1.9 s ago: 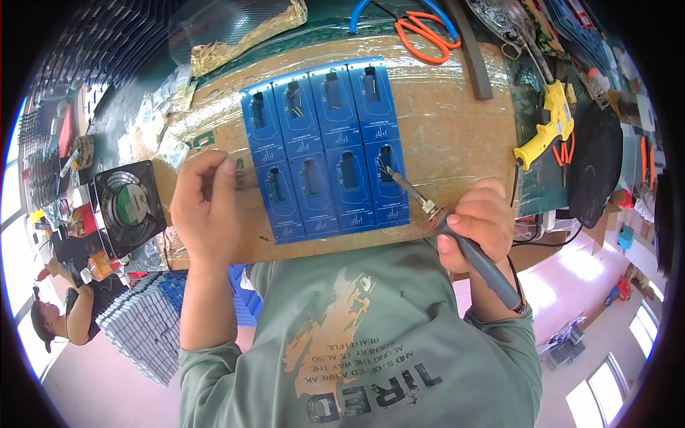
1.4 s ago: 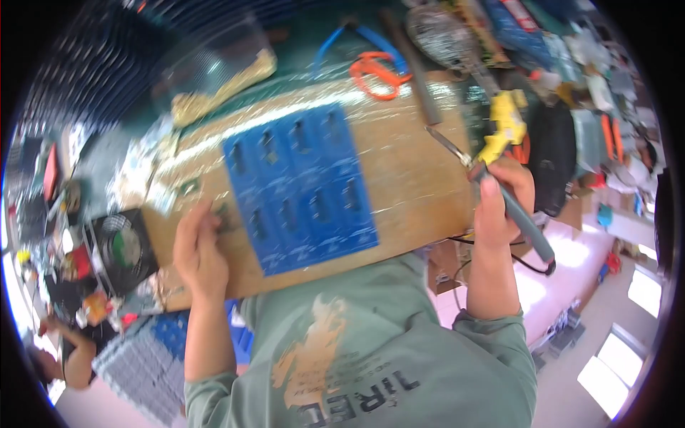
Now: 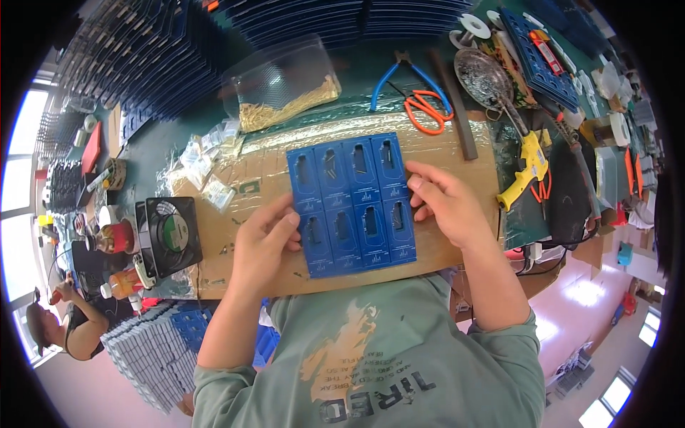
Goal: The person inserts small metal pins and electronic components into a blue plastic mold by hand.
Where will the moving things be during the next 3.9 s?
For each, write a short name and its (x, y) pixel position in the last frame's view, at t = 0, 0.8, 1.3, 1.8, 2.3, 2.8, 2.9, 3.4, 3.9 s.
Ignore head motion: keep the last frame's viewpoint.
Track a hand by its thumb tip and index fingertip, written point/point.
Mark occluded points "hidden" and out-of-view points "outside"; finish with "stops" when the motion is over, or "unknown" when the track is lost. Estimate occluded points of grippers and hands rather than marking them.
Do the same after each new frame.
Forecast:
left hand: (294, 217)/(293, 199) (297, 218)/(298, 198) (291, 206)/(298, 192) (284, 198)/(295, 185) (277, 179)/(288, 174) (275, 177)/(288, 174) (275, 177)/(287, 173) (285, 199)/(294, 190) (291, 187)/(296, 184)
right hand: (413, 182)/(404, 169) (416, 182)/(407, 169) (419, 171)/(408, 169) (408, 156)/(404, 165) (405, 139)/(400, 147) (398, 136)/(396, 146) (398, 138)/(397, 147) (399, 169)/(399, 169) (398, 157)/(398, 161)

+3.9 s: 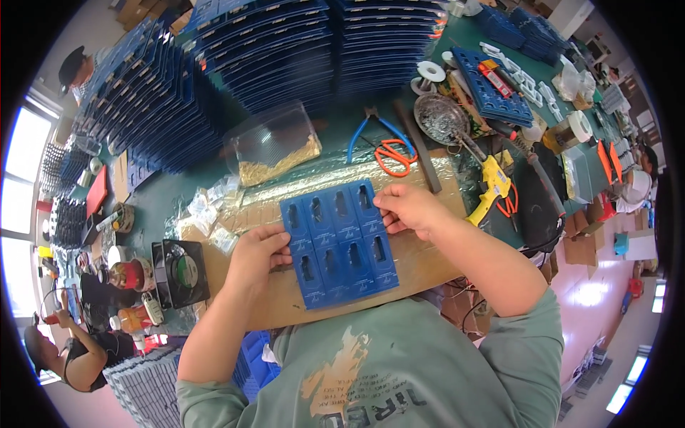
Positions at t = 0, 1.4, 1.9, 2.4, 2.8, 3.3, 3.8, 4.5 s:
blue eight-slot panel: (339, 243) (67, 280) (93, 172) (133, 153) (146, 148) stops
left hand: (285, 233)/(290, 231) (54, 321)/(53, 309) (168, 321)/(159, 316) (211, 318)/(200, 314) stops
right hand: (374, 200)/(375, 203) (103, 254)/(108, 245) (121, 167)/(123, 163) (160, 154)/(159, 155) (172, 152)/(173, 147) (172, 157)/(174, 148) (172, 154)/(170, 151) (172, 156)/(171, 157)

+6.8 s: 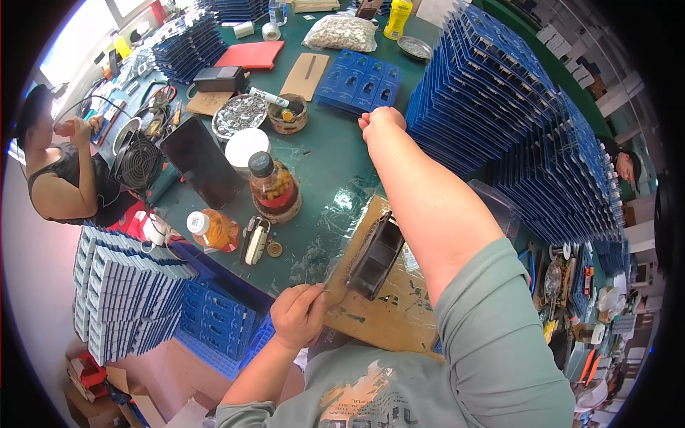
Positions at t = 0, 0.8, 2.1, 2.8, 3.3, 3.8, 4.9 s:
blue eight-slot panel: (359, 81) (360, 86) (372, 101) stops
blue eight-slot panel: (216, 318) (216, 318) (216, 318) (216, 318) (216, 318) (207, 304) (449, 321)
left hand: (322, 295)/(321, 288) (321, 295)/(319, 288) (304, 299)/(301, 292) unknown
right hand: (386, 115)/(387, 110) (383, 118)/(374, 115) (514, 311)/(506, 265) (597, 329)/(596, 313) (588, 300)/(588, 278) (587, 325)/(589, 305) (483, 347)/(480, 330)

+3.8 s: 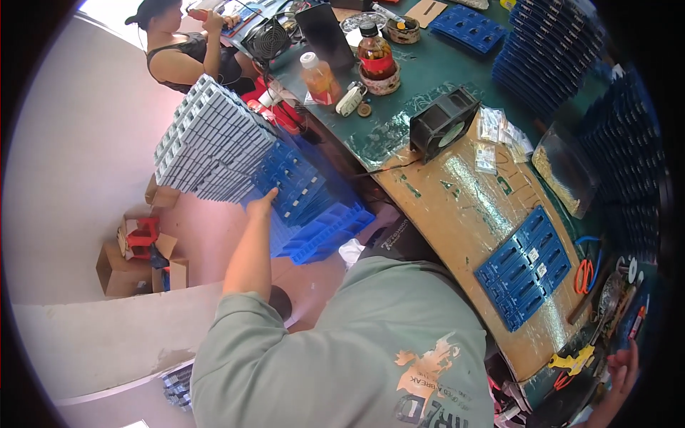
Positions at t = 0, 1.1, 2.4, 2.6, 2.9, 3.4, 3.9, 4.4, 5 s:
blue eight-slot panel: (287, 180) (503, 250) (517, 266) (516, 267) (517, 265) (525, 268) stops
bunch of small brass pins: hidden hidden hidden hidden hidden hidden (557, 184) (563, 175) (547, 272)
left hand: (276, 190)/(268, 201) (470, 233)/(463, 226) (498, 252)/(486, 239) (495, 253)/(484, 239) (497, 250)/(486, 235) (566, 192)/(560, 183) (551, 186)/(547, 178) (563, 178)/(557, 171) (544, 273)/(541, 264)
right hand: (626, 360)/(635, 337) (525, 307)/(529, 287) (528, 309)/(536, 300) (526, 312)/(538, 301) (527, 309)/(539, 296) (537, 309)/(543, 301) (541, 308)/(547, 301) (543, 308)/(548, 300) (553, 285)/(560, 276)

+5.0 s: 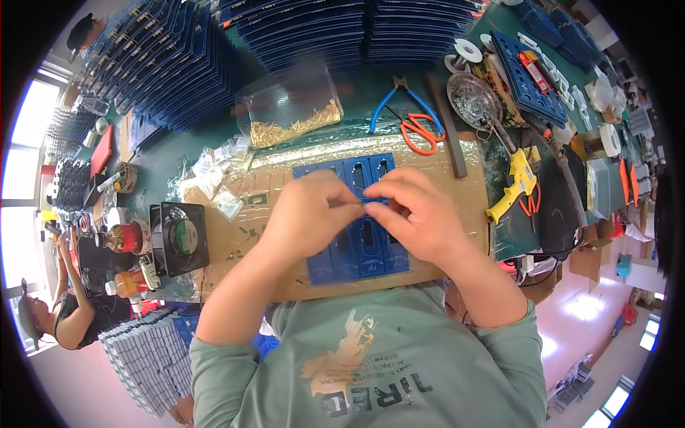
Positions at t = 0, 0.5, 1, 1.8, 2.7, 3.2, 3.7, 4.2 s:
bunch of small brass pins: (362, 204) (371, 210) (365, 194) (362, 190) (364, 192) (367, 194) (365, 200) (370, 201)
small brass pin: hidden (376, 204) (393, 160) (386, 157) stops
small brass pin: hidden hidden hidden hidden hidden hidden (366, 197) (392, 176)
left hand: (359, 211)/(350, 207) (367, 219)/(363, 213) (360, 199)/(355, 196) (359, 196)/(354, 194) (361, 199)/(354, 194) (361, 202)/(356, 197) (364, 205)/(357, 200) (364, 206)/(359, 202)
right hand: (376, 210)/(374, 193) (384, 204)/(386, 202) (398, 158)/(400, 158) (393, 161)/(394, 156) (396, 162)/(395, 155) (401, 174)/(393, 160) (373, 199)/(371, 186) (397, 175)/(400, 173)

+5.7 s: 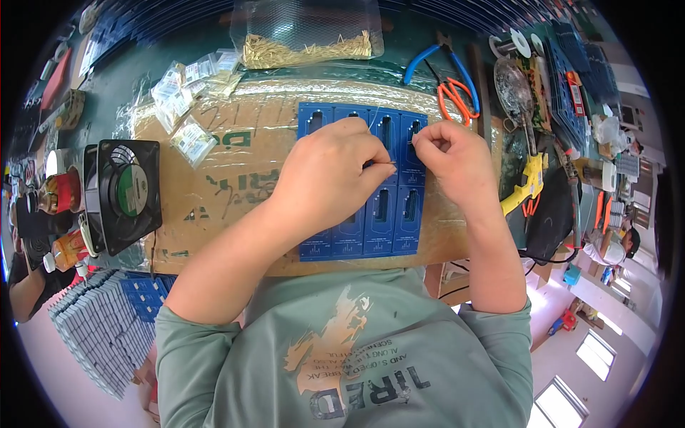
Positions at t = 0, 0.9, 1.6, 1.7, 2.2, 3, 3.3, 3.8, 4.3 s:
small brass pin: hidden hidden hidden hidden hidden (390, 163) (392, 166) (396, 172) (417, 119)
right hand: (419, 144)/(421, 145) (413, 149)/(418, 143) (411, 163)/(411, 138) (411, 166)/(410, 140) (411, 170)/(408, 140) (401, 170)/(400, 160) (397, 166)/(393, 168) (401, 171)/(395, 169) (432, 125)/(424, 119)

